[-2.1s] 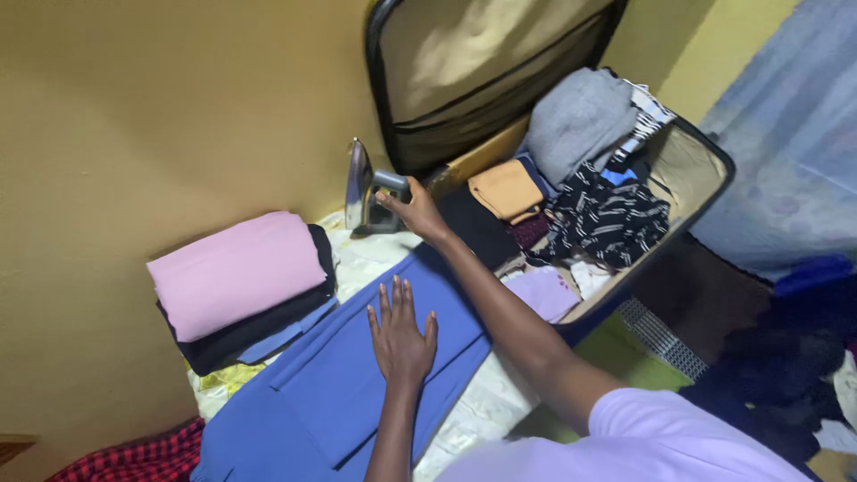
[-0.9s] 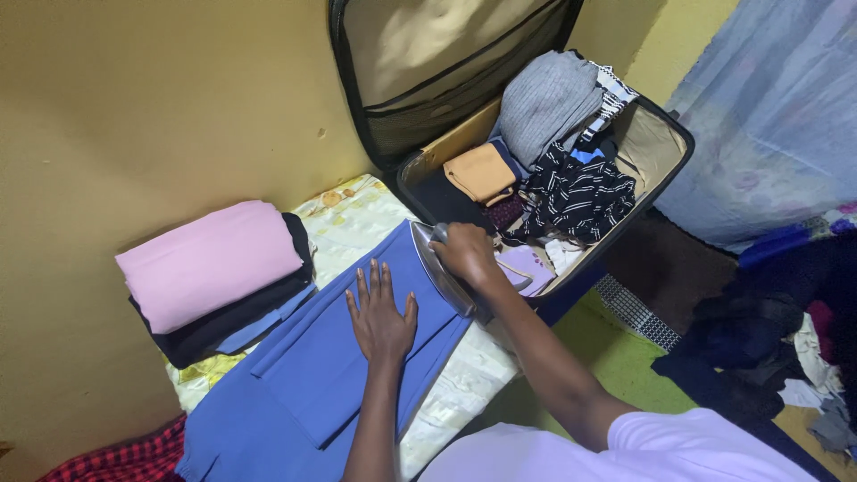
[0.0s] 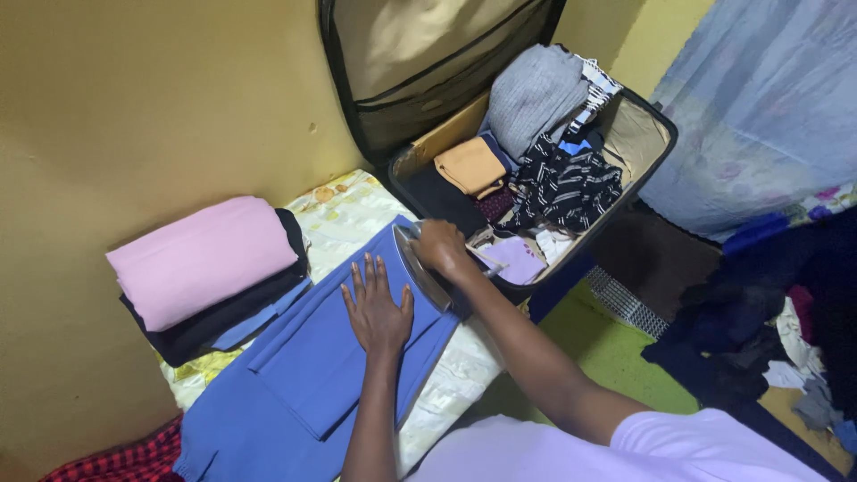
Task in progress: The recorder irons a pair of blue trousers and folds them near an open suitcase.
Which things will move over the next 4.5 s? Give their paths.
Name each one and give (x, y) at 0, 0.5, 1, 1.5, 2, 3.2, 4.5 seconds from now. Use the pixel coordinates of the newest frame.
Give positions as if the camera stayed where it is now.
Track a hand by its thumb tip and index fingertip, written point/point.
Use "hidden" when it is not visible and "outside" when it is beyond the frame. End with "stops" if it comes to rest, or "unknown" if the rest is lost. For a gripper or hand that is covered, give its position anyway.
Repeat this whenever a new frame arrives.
grey and silver clothes iron: (424, 266) (423, 276) (416, 270) (409, 276) (407, 290) (383, 297) (396, 281)
left hand: (407, 286)/(376, 258) (383, 310)/(339, 291) (383, 316)/(336, 299) (380, 322)/(330, 304) (377, 328)/(327, 310) (351, 336)/(301, 321) (326, 348)/(303, 321)
right hand: (409, 244)/(421, 236) (407, 259)/(424, 246) (397, 249)/(416, 239) (389, 262)/(403, 247) (388, 285)/(403, 268) (360, 295)/(368, 276) (377, 265)/(392, 250)

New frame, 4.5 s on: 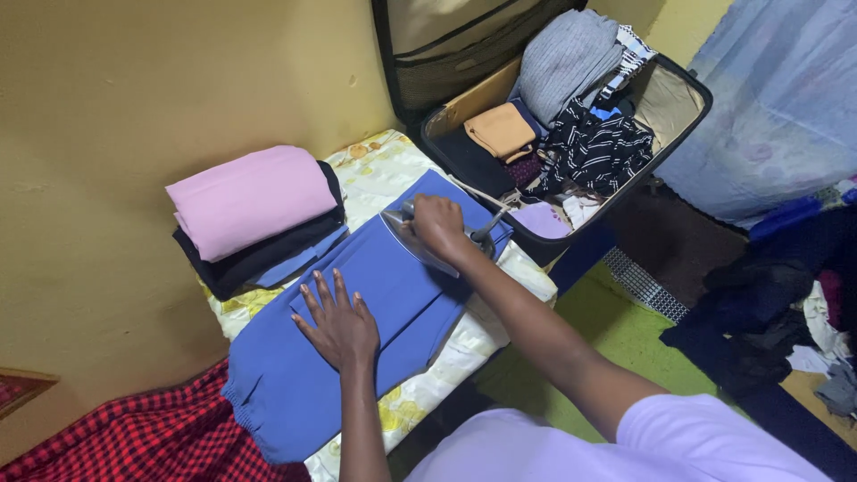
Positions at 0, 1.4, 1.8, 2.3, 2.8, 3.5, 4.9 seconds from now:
grey and silver clothes iron: (423, 238) (441, 231) (456, 226) (453, 233) (466, 246) (402, 145) (382, 127)
blue trousers: (359, 315) (359, 313) (360, 308) (361, 307) (362, 306) (366, 303) (372, 295)
left hand: (355, 296)/(334, 270) (418, 248)/(396, 219) (418, 244)/(392, 216) (418, 243)/(392, 215) (418, 244)/(392, 216) (420, 242)/(391, 213) (418, 250)/(393, 215)
right hand: (406, 222)/(421, 208) (426, 211)/(445, 202) (445, 200)/(467, 196) (438, 211)/(457, 205) (456, 226)/(477, 214) (398, 111)/(409, 116) (395, 265)/(401, 231)

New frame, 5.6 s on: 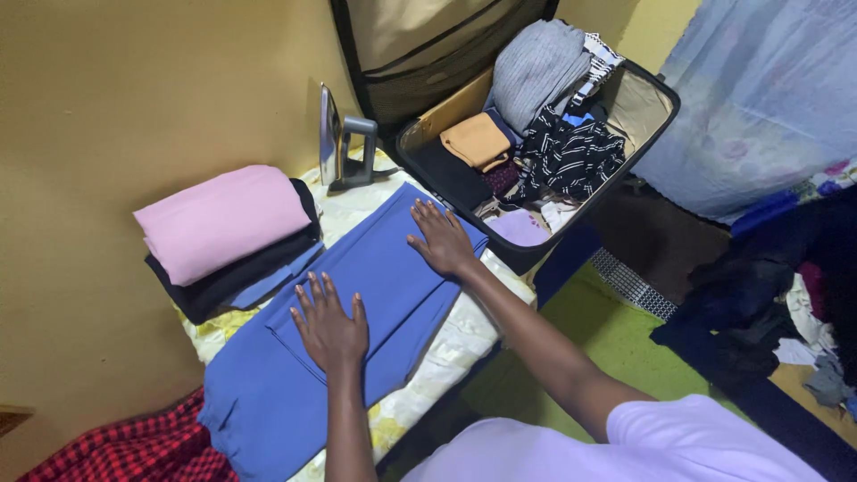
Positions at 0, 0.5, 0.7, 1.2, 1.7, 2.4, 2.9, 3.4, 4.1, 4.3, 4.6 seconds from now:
blue trousers: (337, 328) (341, 325) (343, 326) (356, 335) (359, 332) (353, 334) (354, 337) (365, 332) (378, 325) stops
left hand: (356, 295)/(322, 273) (435, 335)/(392, 289) (401, 328)/(389, 297) (422, 359)/(395, 325) (420, 284)/(384, 263) (364, 291)/(307, 294) (424, 287)/(377, 278) (433, 274)/(391, 263) (398, 299)/(326, 308) (382, 298)/(329, 320) (367, 296)/(346, 304)
right hand: (407, 239)/(414, 206) (465, 289)/(436, 254) (467, 268)/(439, 249) (483, 295)/(456, 283) (410, 281)/(408, 241) (413, 246)/(431, 206) (449, 241)/(454, 232) (474, 200)/(470, 201) (429, 272)/(424, 254) (408, 308)/(401, 283) (404, 304)/(397, 282)

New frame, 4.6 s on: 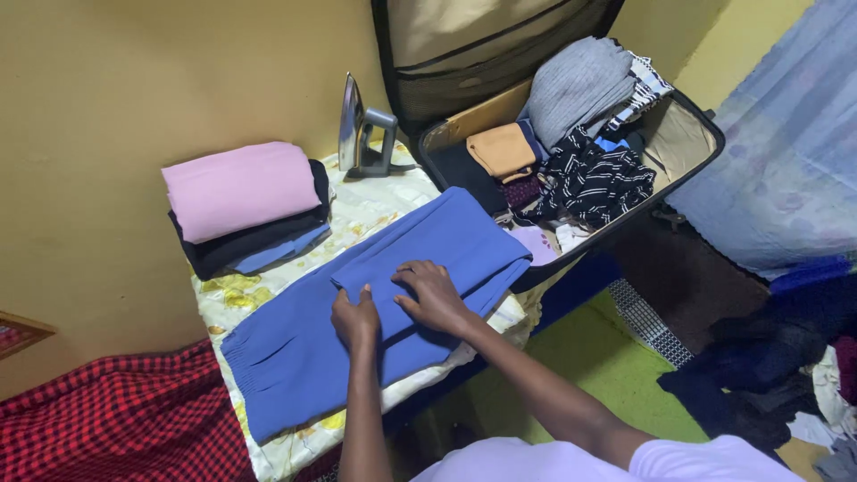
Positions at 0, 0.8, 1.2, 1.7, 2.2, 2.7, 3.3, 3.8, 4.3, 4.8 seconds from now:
blue trousers: (372, 312) (376, 306) (375, 306) (367, 315) (369, 320) (367, 319) (358, 318) stops
left hand: (367, 286)/(346, 290) (274, 347)/(264, 346) (296, 343)/(249, 353) (303, 329)/(264, 321) (326, 298)/(285, 290) (292, 312)/(276, 312) (368, 280)/(327, 260) (361, 282)/(314, 266) (388, 283)/(342, 267) (346, 302)/(296, 292)
right hand: (397, 301)/(395, 279) (388, 296)/(386, 275) (404, 281)/(405, 262) (436, 216)/(432, 207) (414, 200)/(435, 204) (405, 186)/(421, 195) (393, 253)/(410, 213) (396, 248)/(426, 213) (424, 265)/(447, 228) (417, 263)/(444, 230)

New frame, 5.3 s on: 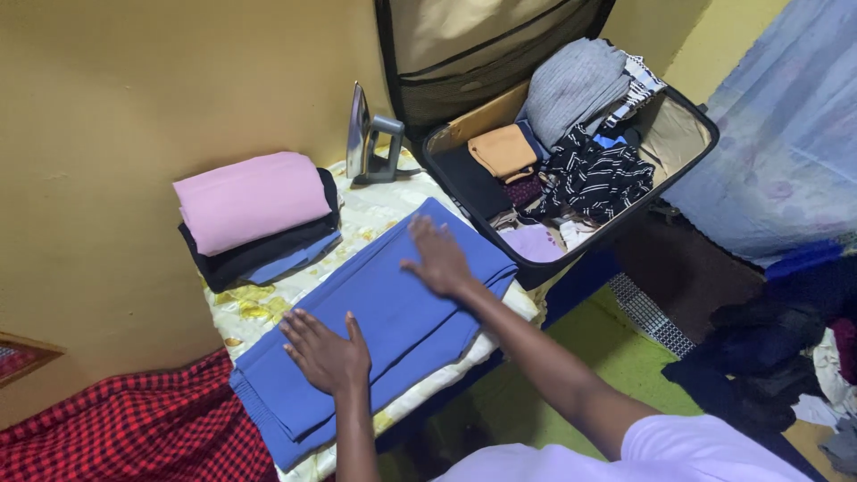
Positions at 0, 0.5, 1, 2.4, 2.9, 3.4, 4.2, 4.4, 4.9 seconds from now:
grey and silver clothes iron: (371, 141) (371, 141) (371, 141) (471, 225) (458, 239) (456, 242) (460, 247) (465, 242) (463, 259)
left hand: (348, 314)/(295, 310) (404, 298)/(370, 268) (417, 275)/(390, 246) stops
right hand: (399, 264)/(413, 220) (420, 247)/(432, 211) (427, 247)/(433, 215) (457, 206)/(472, 201) (450, 217)/(469, 217) (445, 221)/(467, 219) (448, 222)/(469, 223) (450, 220)/(473, 216) (446, 244)/(465, 234)

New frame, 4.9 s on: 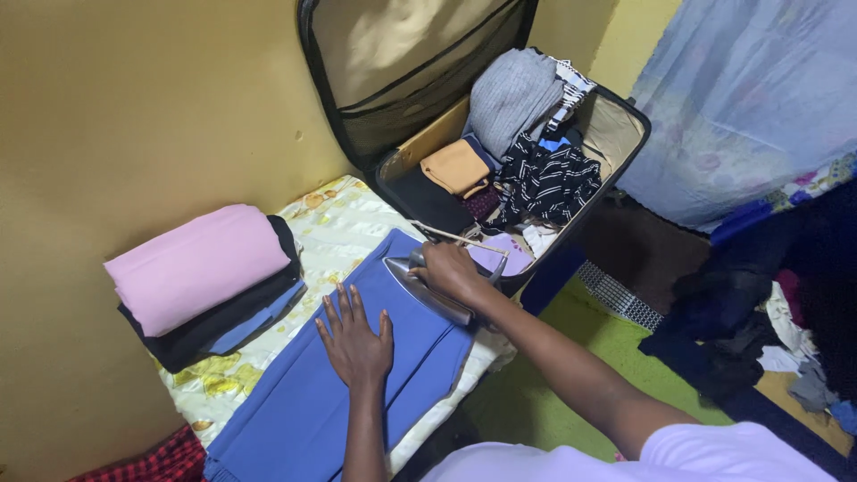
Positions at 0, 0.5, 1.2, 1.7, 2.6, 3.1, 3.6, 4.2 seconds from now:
grey and silver clothes iron: (428, 285) (420, 294) (404, 288) (388, 291) (368, 307) (389, 325) (381, 327) (392, 360)
left hand: (384, 312)/(349, 286) (352, 321)/(305, 309) (347, 325)/(300, 314) (348, 323)/(299, 315) (332, 336)/(285, 327) (306, 345)/(267, 334) (302, 347)/(263, 335) (298, 349)/(283, 343)
right hand: (409, 272)/(427, 257) (400, 292)/(415, 273) (386, 287)/(401, 269) (364, 289)/(377, 271) (343, 312)/(358, 289) (378, 326)/(383, 306) (368, 332)/(373, 309) (381, 360)/(379, 348)

